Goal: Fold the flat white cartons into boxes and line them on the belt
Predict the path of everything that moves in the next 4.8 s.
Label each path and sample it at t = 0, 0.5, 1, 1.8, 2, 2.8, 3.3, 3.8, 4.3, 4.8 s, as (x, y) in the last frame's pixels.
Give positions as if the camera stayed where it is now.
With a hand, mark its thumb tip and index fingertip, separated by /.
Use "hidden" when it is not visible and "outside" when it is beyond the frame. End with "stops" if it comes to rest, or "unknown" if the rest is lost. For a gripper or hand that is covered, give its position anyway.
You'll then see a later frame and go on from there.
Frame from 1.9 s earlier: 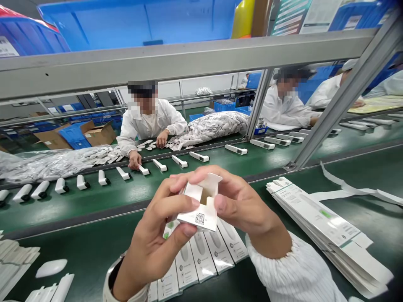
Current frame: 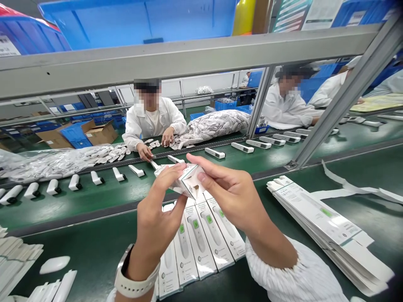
white thermometer carton: (186, 180) (187, 179) (155, 225) (145, 243) (143, 246) stops
white thermometer carton: (321, 214) (321, 214) (321, 214) (326, 220) (311, 206) (236, 198) (219, 177) (164, 197) (188, 198) (196, 206)
left hand: (187, 192)/(186, 172) (187, 193)/(184, 173) (167, 272)/(146, 222) unknown
right hand: (196, 173)/(189, 155) (201, 175)/(187, 153) (163, 268)/(160, 240) (306, 197)/(314, 185) (321, 192)/(321, 178) outside/(210, 148) (206, 156)/(210, 155) (177, 207)/(170, 166) (194, 197)/(190, 173) (196, 203)/(192, 197)

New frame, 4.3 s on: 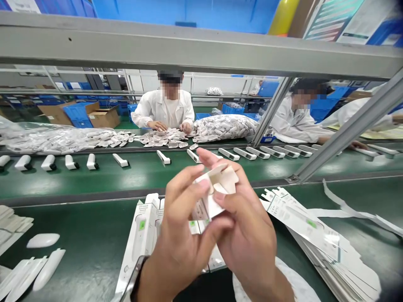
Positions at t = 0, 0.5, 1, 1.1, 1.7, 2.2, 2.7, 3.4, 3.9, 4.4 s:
white thermometer carton: (140, 239) (140, 239) hidden hidden hidden hidden (137, 249) (131, 252) stops
white thermometer carton: hidden hidden hidden (213, 160) (207, 165) (206, 195) (149, 279) (142, 260) stops
white thermometer carton: (305, 225) (305, 225) (305, 225) (305, 225) (305, 225) (305, 225) (305, 225) (300, 222) (248, 187) (239, 204)
left hand: (219, 216)/(203, 181) (213, 225)/(215, 203) (195, 192)/(192, 163) (186, 188)/(190, 163) (182, 183)/(195, 170) (178, 192)/(190, 164) (141, 247)/(136, 224) (104, 242)/(101, 220) (223, 210)/(199, 166) (214, 236)/(208, 189)
right hand: (208, 194)/(207, 167) (217, 199)/(213, 192) (206, 180)/(207, 170) (209, 172)/(203, 169) (196, 176)/(192, 160) (200, 212)/(194, 167) (157, 290)/(174, 258) (294, 212)/(296, 196) (228, 194)/(228, 191) (240, 244)/(220, 166)

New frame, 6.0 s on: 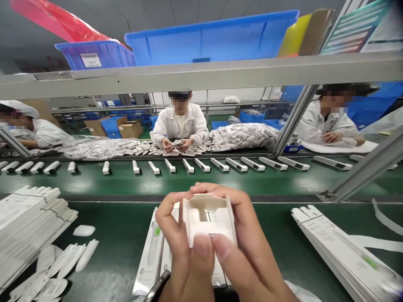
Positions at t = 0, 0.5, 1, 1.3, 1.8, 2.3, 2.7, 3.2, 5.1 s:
white thermometer carton: (209, 222) (227, 233) (228, 257) (219, 224) (211, 212) (200, 192) (192, 191) (187, 191) (197, 252)
white thermometer carton: (343, 256) (343, 256) (343, 256) (343, 256) (343, 256) (343, 256) (343, 256) (343, 256) (368, 239)
left hand: (207, 239)/(196, 196) (224, 285)/(210, 211) (219, 301)/(221, 255) (228, 258)/(222, 225) (190, 221)/(185, 188) (193, 207)/(201, 182) (187, 204)/(205, 188) (185, 200)/(204, 191) (172, 215)/(173, 188)
right hand: (207, 234)/(203, 197) (250, 245)/(204, 192) (254, 242)/(229, 229) (222, 202)/(217, 198) (201, 230)/(195, 200) (222, 197)/(224, 188) (211, 200)/(210, 165) (204, 197)/(200, 175) (343, 220)/(363, 213)

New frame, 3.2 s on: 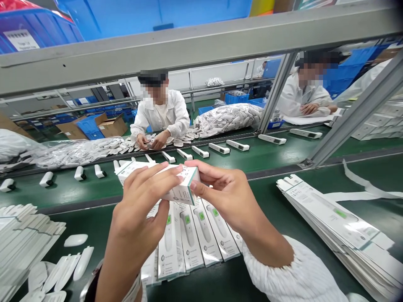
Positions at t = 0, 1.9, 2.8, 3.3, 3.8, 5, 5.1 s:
white thermometer carton: (167, 182) (187, 236) stops
white thermometer carton: (332, 215) (340, 195) (227, 166) (202, 180) (230, 213) (187, 179) (185, 180)
left hand: (169, 191)/(185, 179) (146, 211)/(148, 182) (205, 196)/(209, 196) (188, 220)/(187, 167) unknown
right hand: (185, 185)/(181, 163) (321, 182)/(337, 173) (204, 164)/(214, 167) (205, 198)/(200, 158) (217, 209)/(222, 187) (206, 182)/(201, 173) (199, 176)/(203, 169)

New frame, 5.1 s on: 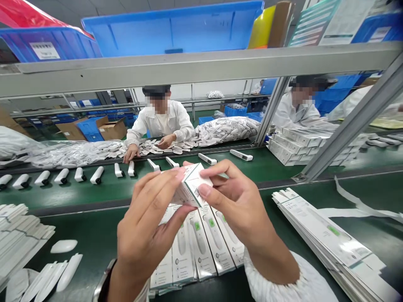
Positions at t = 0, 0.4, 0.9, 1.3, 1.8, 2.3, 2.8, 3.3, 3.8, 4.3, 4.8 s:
white thermometer carton: (189, 186) (178, 180) (184, 181) (190, 181) (227, 226) (205, 250) (202, 253) hidden hidden hidden hidden
white thermometer carton: (327, 233) (327, 233) (327, 233) (327, 233) (327, 233) (327, 233) (316, 229) (253, 194) (243, 208) (240, 188) (235, 201)
left hand: (190, 200)/(190, 176) (187, 198)/(193, 183) (189, 201)/(196, 178) (184, 200)/(192, 174) (125, 228)/(123, 220) (146, 244)/(149, 235) (126, 225)/(133, 200) (253, 251)/(215, 178) (214, 230)/(216, 178) unknown
right hand: (200, 184)/(203, 178) (194, 187)/(189, 165) (200, 178)/(189, 165) (198, 185)/(189, 160) (219, 245)/(233, 230) (214, 271)/(207, 235) (305, 219)/(320, 204) (236, 198)/(232, 186) (220, 257)/(211, 165) (225, 221)/(218, 145) (242, 245)/(222, 159)

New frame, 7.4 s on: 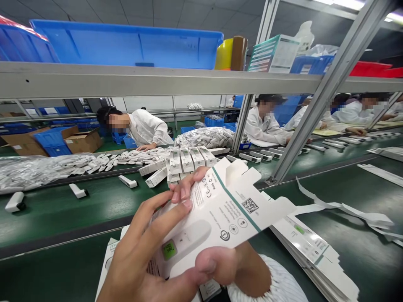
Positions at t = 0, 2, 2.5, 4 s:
white thermometer carton: (211, 218) (208, 247) (184, 262) (154, 219)
right hand: (181, 278)/(180, 183) (192, 237)/(193, 204) (190, 259)/(178, 246) (173, 219)/(162, 191)

